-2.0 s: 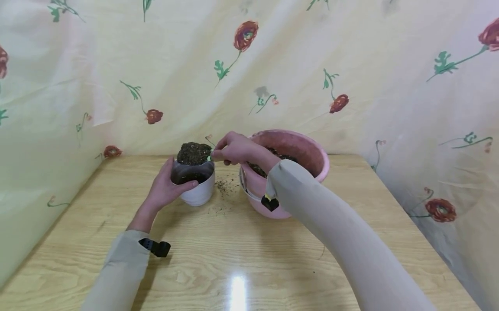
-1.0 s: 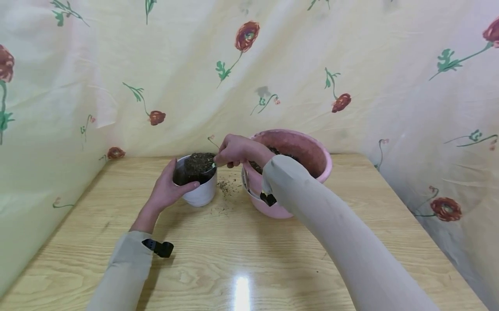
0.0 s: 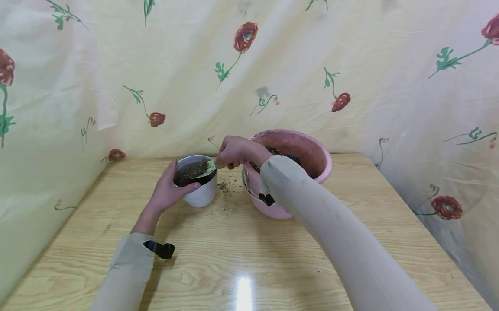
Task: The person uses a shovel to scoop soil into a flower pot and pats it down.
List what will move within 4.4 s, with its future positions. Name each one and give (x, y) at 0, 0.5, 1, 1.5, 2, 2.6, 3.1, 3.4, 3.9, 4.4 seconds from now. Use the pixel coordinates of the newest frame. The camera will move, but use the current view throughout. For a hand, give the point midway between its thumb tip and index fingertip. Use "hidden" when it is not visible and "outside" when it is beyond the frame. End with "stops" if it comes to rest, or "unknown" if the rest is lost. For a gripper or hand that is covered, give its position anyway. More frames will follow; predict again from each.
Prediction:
small light green garden shovel: (210, 167) (209, 167) (208, 161) (212, 169) (210, 167) (205, 150) (209, 140) (223, 137) (261, 137) (289, 142)
left hand: (196, 170) (195, 170) (196, 170) (196, 170) (196, 170) (196, 170) (196, 166) (208, 162) (236, 157) (261, 153)
right hand: (230, 163) (231, 161) (230, 161) (235, 163) (233, 164) (222, 153) (229, 144) (243, 142) (281, 143) (309, 145)

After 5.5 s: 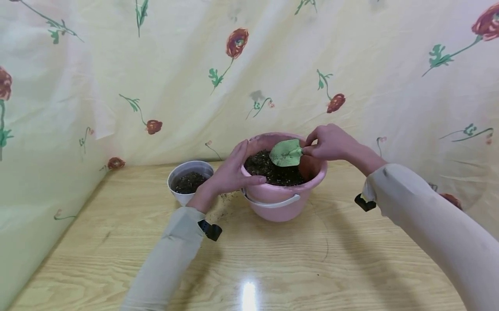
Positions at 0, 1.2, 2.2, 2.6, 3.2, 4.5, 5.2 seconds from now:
small light green garden shovel: (294, 152) (289, 151) (275, 167) (276, 172) (274, 167) (278, 157) (281, 153)
right hand: (313, 151) (305, 149) (291, 161) (290, 168) (291, 167) (299, 159) (301, 157)

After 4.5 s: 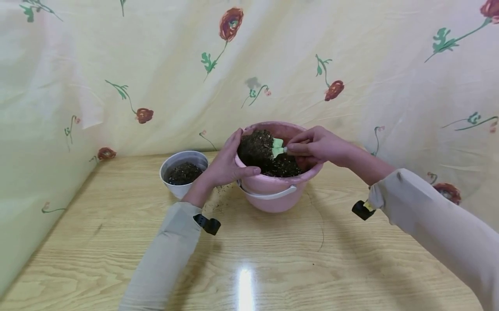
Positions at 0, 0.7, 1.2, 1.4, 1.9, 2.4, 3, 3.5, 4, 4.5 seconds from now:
small light green garden shovel: (274, 148) (278, 144) (278, 143) (278, 144) (278, 142) (277, 142) (259, 140) (239, 140) (218, 144) (200, 144)
right hand: (296, 149) (299, 147) (300, 147) (300, 147) (299, 146) (298, 146) (282, 144) (261, 143) (238, 147) (220, 146)

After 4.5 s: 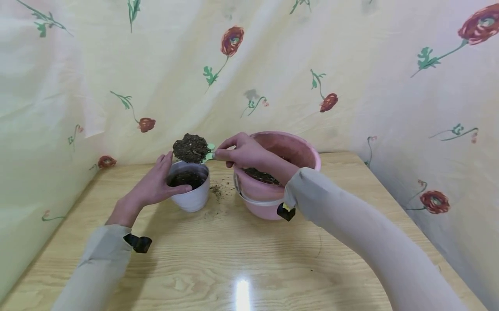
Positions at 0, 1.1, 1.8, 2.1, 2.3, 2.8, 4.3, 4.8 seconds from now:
small light green garden shovel: (203, 152) (197, 162) (199, 166) (201, 168) (202, 168) (206, 173) (230, 150) (245, 139)
right hand: (223, 155) (215, 163) (221, 164) (222, 165) (223, 165) (228, 163) (251, 150) (268, 137)

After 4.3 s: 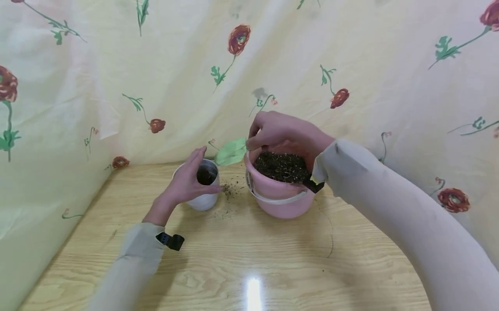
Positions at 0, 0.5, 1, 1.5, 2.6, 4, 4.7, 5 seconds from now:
small light green garden shovel: (238, 149) (252, 138) (279, 137) (299, 148) hidden (281, 165) (284, 163) (288, 162)
left hand: (222, 167) (235, 158) (246, 155) (263, 149) (267, 152) stops
right hand: (259, 149) (276, 135) (301, 135) (317, 145) unknown

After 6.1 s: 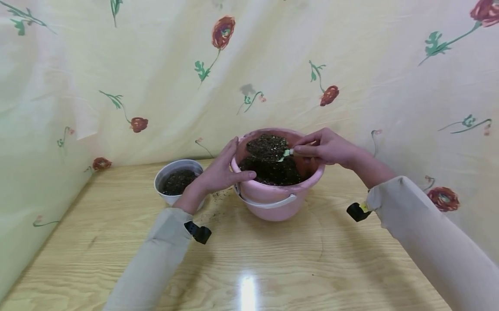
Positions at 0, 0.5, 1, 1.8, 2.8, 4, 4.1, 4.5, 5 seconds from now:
small light green garden shovel: (281, 153) (281, 150) (275, 152) (272, 155) (230, 154) (195, 155) (193, 156) (194, 165) (194, 167)
left hand: (254, 153) (253, 152) (245, 157) (230, 160) (198, 163) (182, 172) stops
right hand: (302, 151) (301, 150) (295, 153) (292, 155) (249, 154) (212, 154) (211, 154) (210, 160) (210, 163)

